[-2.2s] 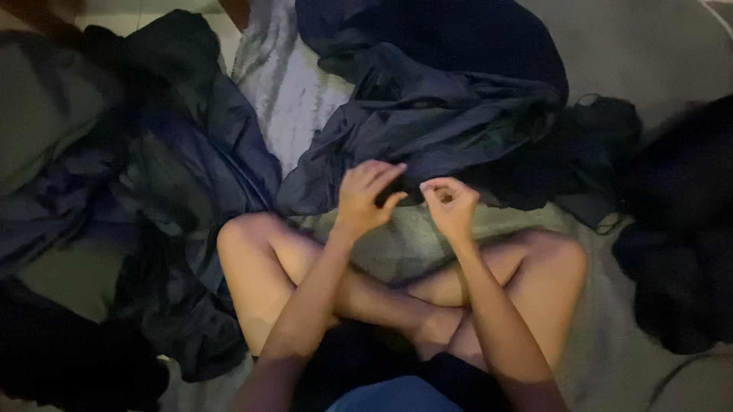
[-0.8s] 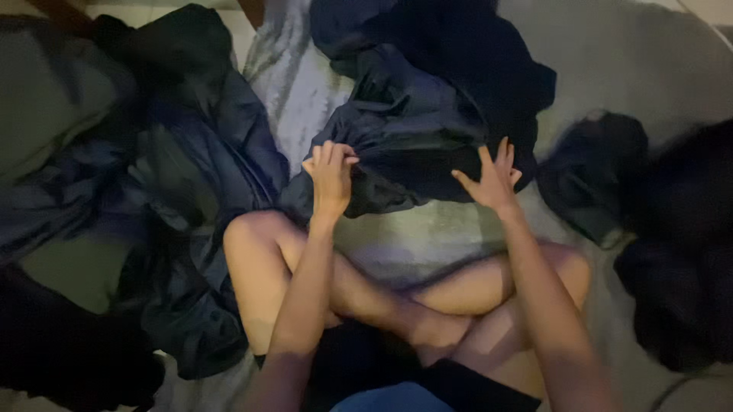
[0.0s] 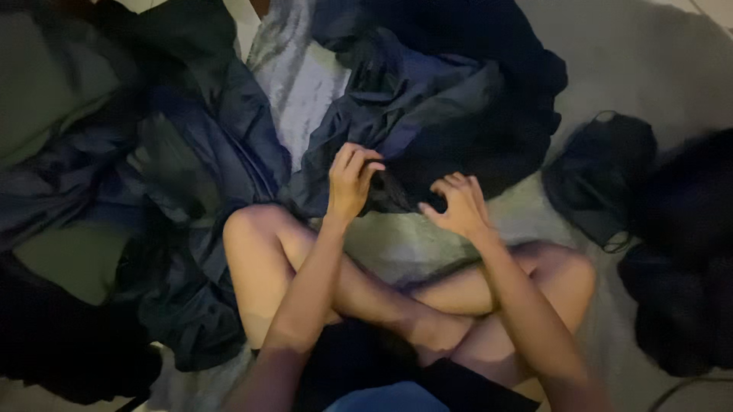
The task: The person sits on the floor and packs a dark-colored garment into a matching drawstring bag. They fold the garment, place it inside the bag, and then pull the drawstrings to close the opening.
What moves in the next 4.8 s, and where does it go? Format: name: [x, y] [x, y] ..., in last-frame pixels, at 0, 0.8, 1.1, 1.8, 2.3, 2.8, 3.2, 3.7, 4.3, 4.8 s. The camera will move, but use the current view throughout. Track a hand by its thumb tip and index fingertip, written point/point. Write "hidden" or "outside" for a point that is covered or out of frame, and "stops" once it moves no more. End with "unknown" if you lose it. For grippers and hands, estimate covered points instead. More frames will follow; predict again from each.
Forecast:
dark navy garment: [438, 112] [442, 104] [440, 111] [443, 111] [443, 107] [441, 100] [432, 97] [461, 94] [444, 107] [445, 104]
left hand: [384, 165]/[379, 161] [408, 177]/[406, 168] [410, 180]/[413, 180] [418, 187]/[418, 191] [431, 201]/[433, 187] [416, 199]/[417, 204] [406, 217]/[405, 220] [390, 168]/[398, 161] [384, 184]/[392, 171] [382, 158]/[383, 158]
right hand: [420, 211]/[431, 193] [450, 166]/[444, 154] [420, 182]/[424, 177] [431, 185]/[432, 191] [445, 180]/[446, 183] [470, 170]/[470, 171] [422, 76]/[454, 10] [571, 89]/[573, 80] [505, 117]/[509, 117] [509, 157]/[540, 157]

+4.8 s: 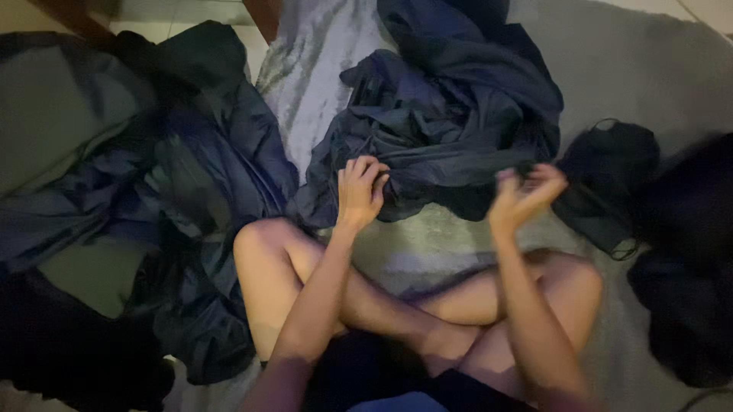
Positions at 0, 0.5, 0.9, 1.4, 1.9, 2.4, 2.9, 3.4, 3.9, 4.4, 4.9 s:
dark navy garment: [444, 120] [455, 105] [449, 109] [448, 114] [445, 110] [434, 108] [442, 115] stops
left hand: [385, 173]/[387, 173] [398, 168]/[395, 168] [385, 165]/[382, 164] [419, 187]/[422, 178] [385, 190]/[393, 189] [374, 208]/[383, 210] [405, 183]/[407, 181] [413, 196]/[414, 198] [410, 198]/[410, 195] [411, 191]/[407, 194] [413, 190]/[420, 192]
right hand: [509, 169]/[539, 169] [543, 113]/[537, 113] [498, 177]/[533, 163] [426, 189]/[430, 184] [492, 175]/[519, 160] [442, 166]/[451, 138] [451, 177]/[456, 186] [428, 195]/[430, 196] [457, 196]/[458, 201] [440, 198]/[442, 202] [431, 216]/[458, 179]

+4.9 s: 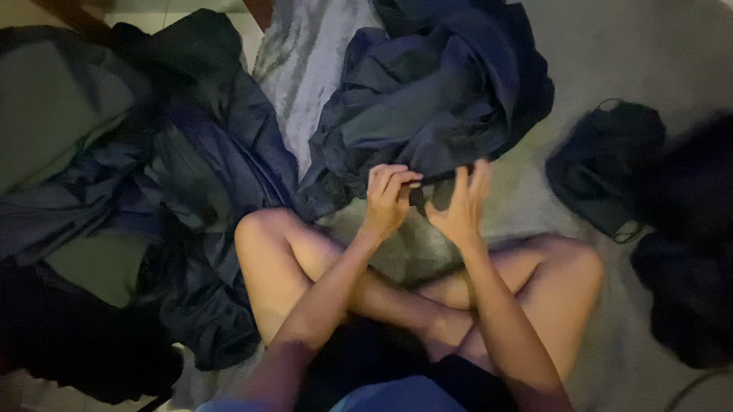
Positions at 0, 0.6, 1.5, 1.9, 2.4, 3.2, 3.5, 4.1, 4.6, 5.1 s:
dark navy garment: [438, 97] [467, 65] [475, 107] [469, 109] [471, 108] [475, 109] [458, 105] [465, 110] stops
left hand: [410, 175]/[417, 177] outside [398, 182]/[400, 172] [396, 181]/[398, 182] [400, 195]/[400, 198] [417, 206]/[412, 202] [378, 173]/[384, 168] [412, 187]/[413, 183] [423, 197]/[419, 190] [413, 201]/[401, 187]
right hand: [430, 201]/[457, 163] [573, 55]/outside [426, 177]/[430, 153] [423, 181]/[428, 175] [415, 176]/[410, 166] [397, 105]/[415, 102] [498, 19]/[495, 17] [420, 188]/[430, 173] [423, 186]/[424, 187] [442, 178]/[444, 180]

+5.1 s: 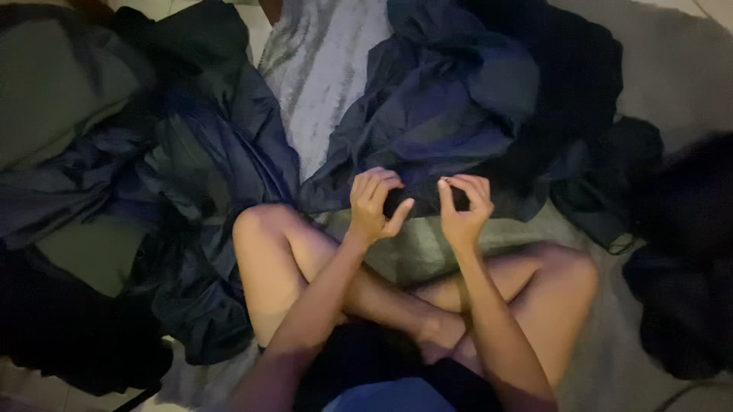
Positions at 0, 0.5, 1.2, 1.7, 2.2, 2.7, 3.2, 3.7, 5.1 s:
dark navy garment: [472, 112] [463, 112] [461, 114] [461, 113] [459, 113] [459, 113] [455, 114] [461, 115] [461, 119]
left hand: [414, 201]/[401, 187] [393, 179]/[397, 182] [408, 195]/[413, 194] [408, 195]/[413, 198] [407, 213]/[415, 206] [422, 209]/[418, 199] [424, 209]/[415, 208] [448, 173]/[432, 165] [438, 175]/[423, 174]
right hand: [442, 179]/[445, 182] [459, 178]/[461, 181] [446, 180]/[446, 186] [422, 193]/[425, 199] [444, 176]/[447, 179] [430, 140]/[435, 132] [464, 138]/[463, 118] [450, 173]/[447, 162] [439, 173]/[442, 173]

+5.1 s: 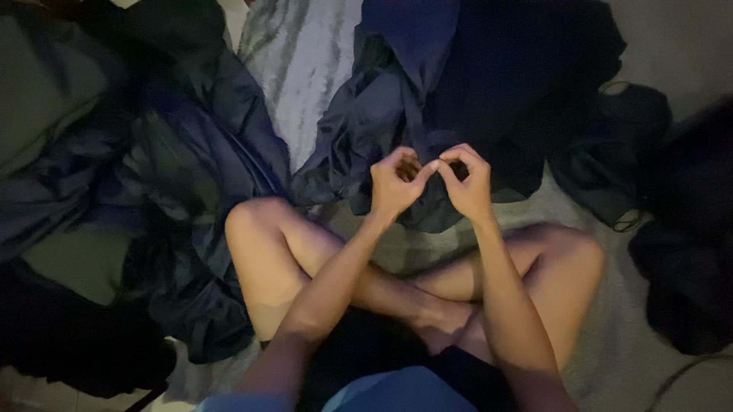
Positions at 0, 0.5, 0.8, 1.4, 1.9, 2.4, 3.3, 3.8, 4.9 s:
left hand: [436, 163]/[419, 162] [417, 156]/[412, 163] [425, 157]/[414, 161] [422, 193]/[422, 189] [429, 123]/[428, 117] [445, 200]/[431, 179] [407, 179]/[409, 178] [426, 177]/[421, 176] [393, 195]/[392, 166]
right hand: [437, 160]/[440, 160] [434, 173]/[461, 151] [427, 191]/[430, 182] [435, 192]/[429, 176] [445, 184]/[440, 180] [440, 176]/[439, 176] [465, 146]/[469, 155] [431, 166]/[432, 171] [450, 153]/[448, 140]

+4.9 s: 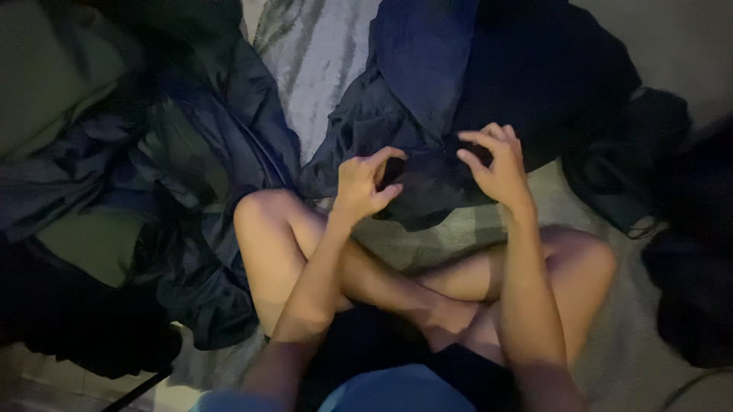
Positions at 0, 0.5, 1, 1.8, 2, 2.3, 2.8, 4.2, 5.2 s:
left hand: [402, 191]/[402, 162] [427, 162]/[427, 161] [413, 151]/[416, 151] [439, 182]/[421, 179] [438, 168]/[423, 154] [425, 157]/[423, 149] [434, 173]/[430, 134] [444, 176]/[445, 167] [436, 150]/[427, 155]
right hand: [461, 151]/[460, 138] [479, 119]/[485, 123] [437, 169]/[451, 151] [475, 149]/[476, 142] [457, 164]/[450, 156] [467, 140]/[458, 146] [441, 143]/[447, 145] [458, 168]/[463, 132] [448, 184]/[459, 130]

